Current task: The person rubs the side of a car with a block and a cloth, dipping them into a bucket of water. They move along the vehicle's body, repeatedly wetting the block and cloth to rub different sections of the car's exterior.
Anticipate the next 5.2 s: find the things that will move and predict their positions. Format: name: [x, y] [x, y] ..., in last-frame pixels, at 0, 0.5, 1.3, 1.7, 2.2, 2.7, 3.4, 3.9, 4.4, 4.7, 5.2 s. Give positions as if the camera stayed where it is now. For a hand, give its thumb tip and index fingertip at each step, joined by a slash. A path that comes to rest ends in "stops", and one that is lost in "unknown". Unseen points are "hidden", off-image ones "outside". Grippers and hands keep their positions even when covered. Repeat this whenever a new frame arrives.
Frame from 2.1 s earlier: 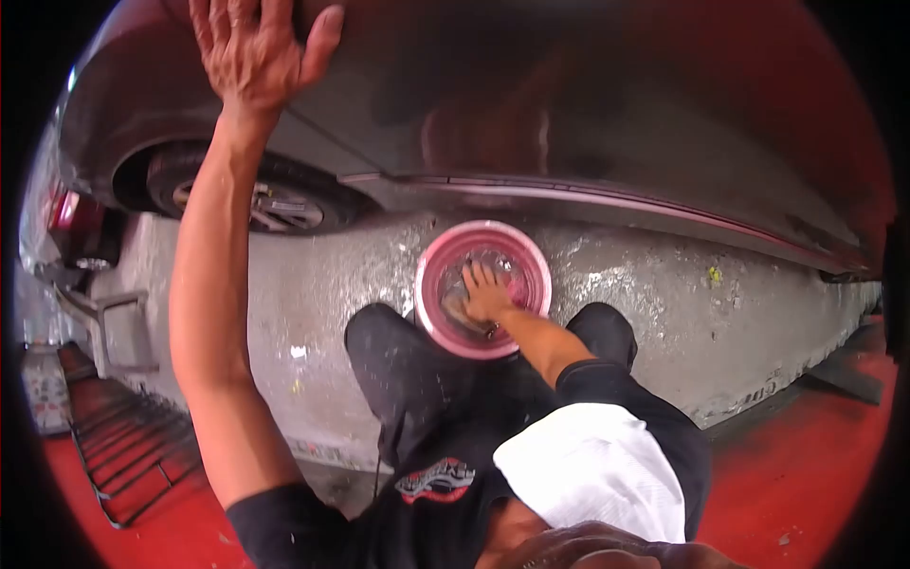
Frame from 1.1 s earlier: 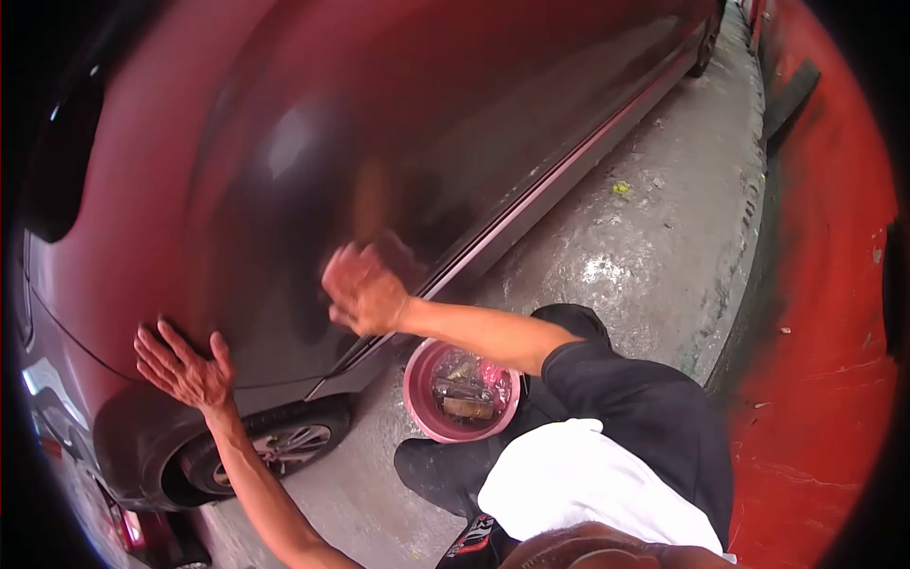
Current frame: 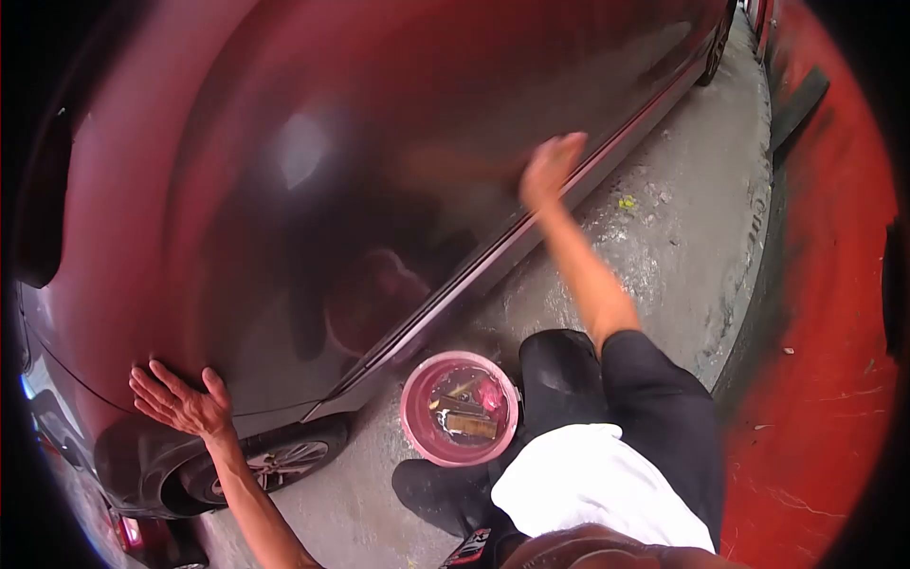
small yellow-green sanding block with sandpaper: [556, 158] [595, 83] [455, 1] outside outside outside [342, 364] [369, 377] [548, 185] [375, 354] [423, 313]
left hand: [202, 361]/[149, 354] [200, 367]/[149, 356] [192, 365]/[144, 357] [193, 363]/[146, 354] [192, 363]/[147, 354] [185, 362]/[142, 351] [182, 376]/[146, 357] [183, 371]/[147, 360] [192, 368]/[155, 354] stops
right hand: [533, 150]/[554, 137] [557, 82]/[585, 72] [428, 18]/outside outside outside outside [349, 375]/[315, 361] [383, 378]/[352, 380] [529, 181]/[550, 170] [379, 322]/[412, 312] [437, 278]/[461, 270]

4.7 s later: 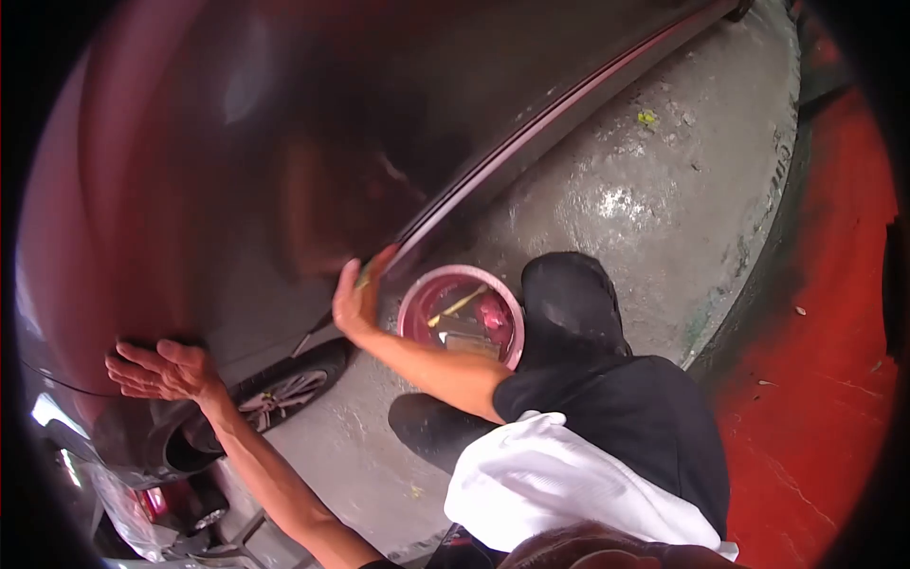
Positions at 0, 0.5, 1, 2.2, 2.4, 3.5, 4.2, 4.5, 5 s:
small yellow-green sanding block with sandpaper: [364, 277] [417, 227] [423, 215] [516, 18] [266, 233] [212, 107] outside outside outside
right hand: [366, 240]/[405, 226] [433, 187]/[461, 177] [435, 177]/[473, 167] [466, 32]/outside [260, 244]/[235, 182] [235, 74]/outside unknown

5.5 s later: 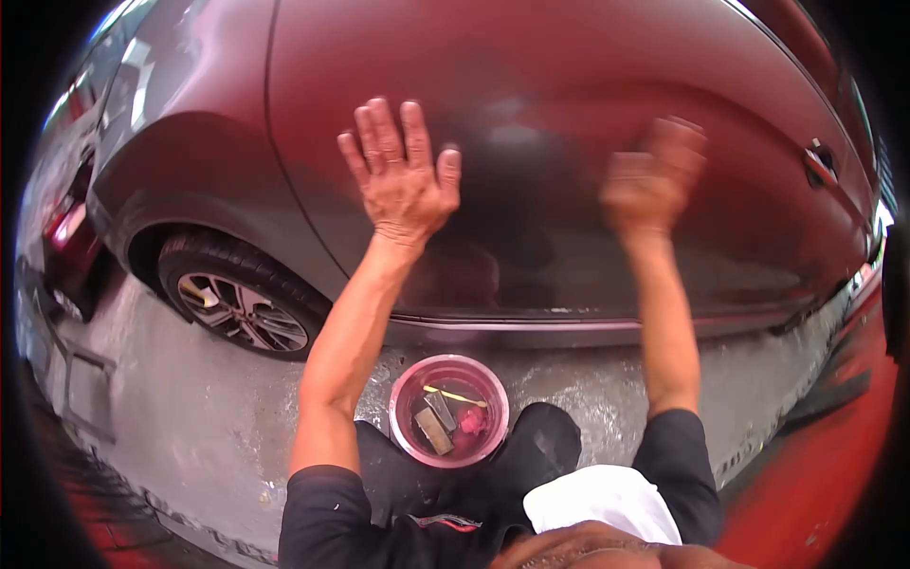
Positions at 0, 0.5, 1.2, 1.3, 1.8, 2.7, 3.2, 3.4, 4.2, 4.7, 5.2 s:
small yellow-green sanding block with sandpaper: [657, 159] [734, 176] [387, 241] [404, 295] hidden hidden hidden hidden hidden hidden hidden
left hand: [450, 151]/[410, 101] [484, 300]/[462, 267] [471, 409]/[466, 398] [461, 424]/[457, 415] [460, 436]/[456, 429] [459, 445]/[452, 436] [461, 446]/[454, 436] [461, 445]/[454, 436] [460, 446]/[454, 436] [460, 447]/[454, 435] [464, 440]/[459, 424]
right hand: [618, 158]/[655, 127] [728, 154]/[754, 158] [375, 259]/[369, 215] [395, 310]/[387, 272] [468, 412]/[471, 394] [466, 408]/[476, 402] [466, 410]/[476, 402] [468, 405]/[477, 393] [467, 408]/[479, 400] [470, 405]/[480, 398] [477, 407]/[486, 404]

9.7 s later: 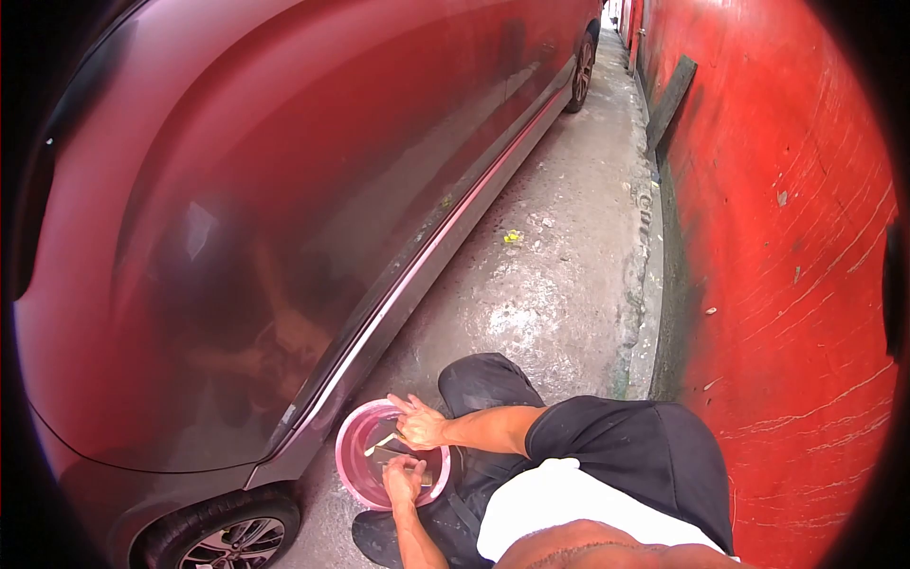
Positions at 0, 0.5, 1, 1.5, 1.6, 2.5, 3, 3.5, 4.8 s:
left hand: [423, 461]/[415, 461] [411, 451]/[410, 458] [402, 452]/[400, 451] [386, 448]/[392, 463] [382, 448]/[393, 464] [391, 457]/[389, 451] [381, 454]/[375, 446] [388, 460]/[392, 455] [384, 455]/[380, 448]

